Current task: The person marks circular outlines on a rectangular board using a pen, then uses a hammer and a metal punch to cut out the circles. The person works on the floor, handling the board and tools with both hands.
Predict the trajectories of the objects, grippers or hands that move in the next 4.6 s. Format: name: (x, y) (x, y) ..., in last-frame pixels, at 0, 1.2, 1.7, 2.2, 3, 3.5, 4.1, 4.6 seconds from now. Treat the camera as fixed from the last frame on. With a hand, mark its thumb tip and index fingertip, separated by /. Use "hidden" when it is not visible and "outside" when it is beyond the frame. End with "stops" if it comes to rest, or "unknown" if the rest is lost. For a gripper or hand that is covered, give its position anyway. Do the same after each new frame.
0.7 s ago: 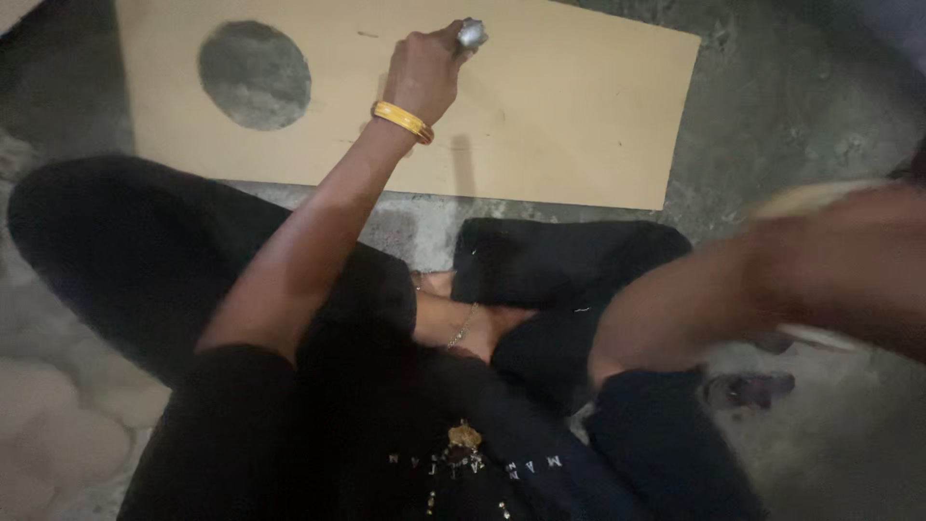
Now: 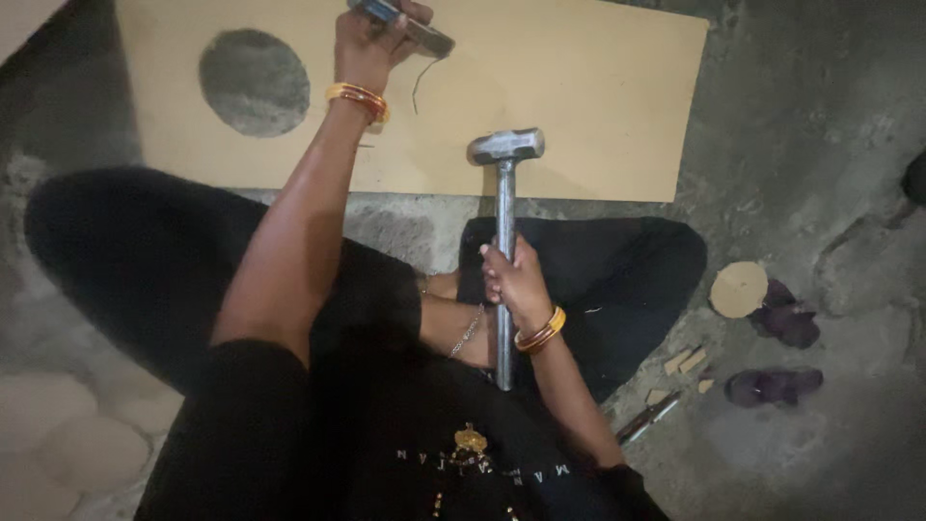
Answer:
metal chisel punch: (405, 26) (427, 19) (452, 19) (497, 36) (468, 28) (507, 52) (502, 27) (476, 55)
left hand: (402, 16)/(398, 2) (430, 17)/(435, 7) (457, 25)/(454, 8) (481, 58)/(492, 49) (470, 21)/(466, 6) (496, 70)/(509, 63) (531, 31)/(514, 42) outside/(467, 18)
right hand: (484, 250)/(497, 250) (477, 254)/(491, 257) (481, 247)/(493, 245) outside (493, 261)/(506, 263) outside (499, 261)/(510, 266) (492, 257)/(504, 259)

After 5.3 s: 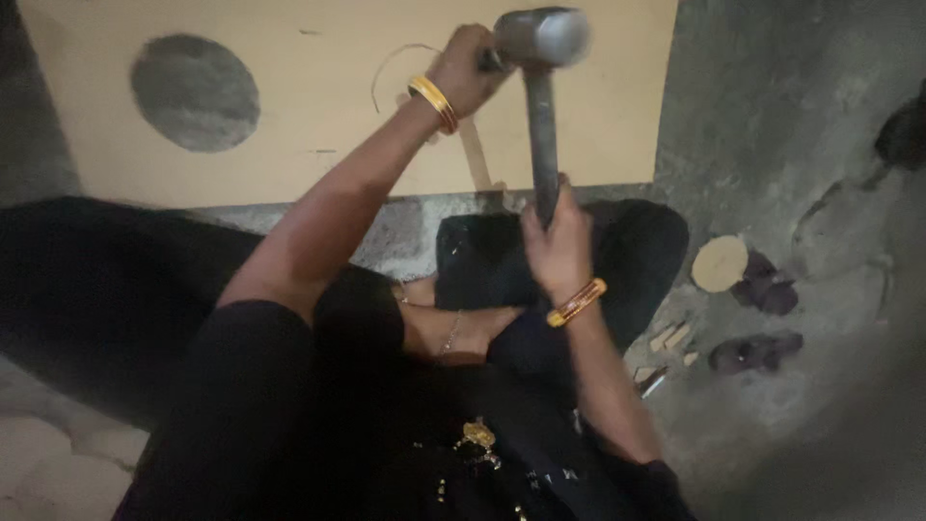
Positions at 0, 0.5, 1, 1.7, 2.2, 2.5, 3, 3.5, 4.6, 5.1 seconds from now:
steel sledge hammer: (543, 123) (507, 246) (786, 248) (526, 236) (531, 227) (867, 298) (555, 233) (509, 250) (841, 306) (530, 261)
metal chisel punch: (491, 61) (443, 60) (494, 69) (449, 52) (480, 59) (497, 107) (487, 74) (444, 85) (489, 127) (439, 82)
left hand: (522, 60)/(500, 68) outside/(419, 22) (524, 71)/(491, 78) (474, 16)/(461, 31) (509, 67)/(488, 62) (526, 112)/(495, 122) (520, 71)/(495, 85) (475, 50)/(453, 67) (515, 129)/(484, 136) (469, 40)/(457, 59)
right hand: (558, 196)/(570, 188) (484, 277)/(495, 277) (689, 253)/(704, 249) (502, 273)/(512, 273) (502, 260)/(512, 259) outside (517, 295)/(529, 291) (486, 288)/(496, 285) outside (498, 307)/(507, 306)

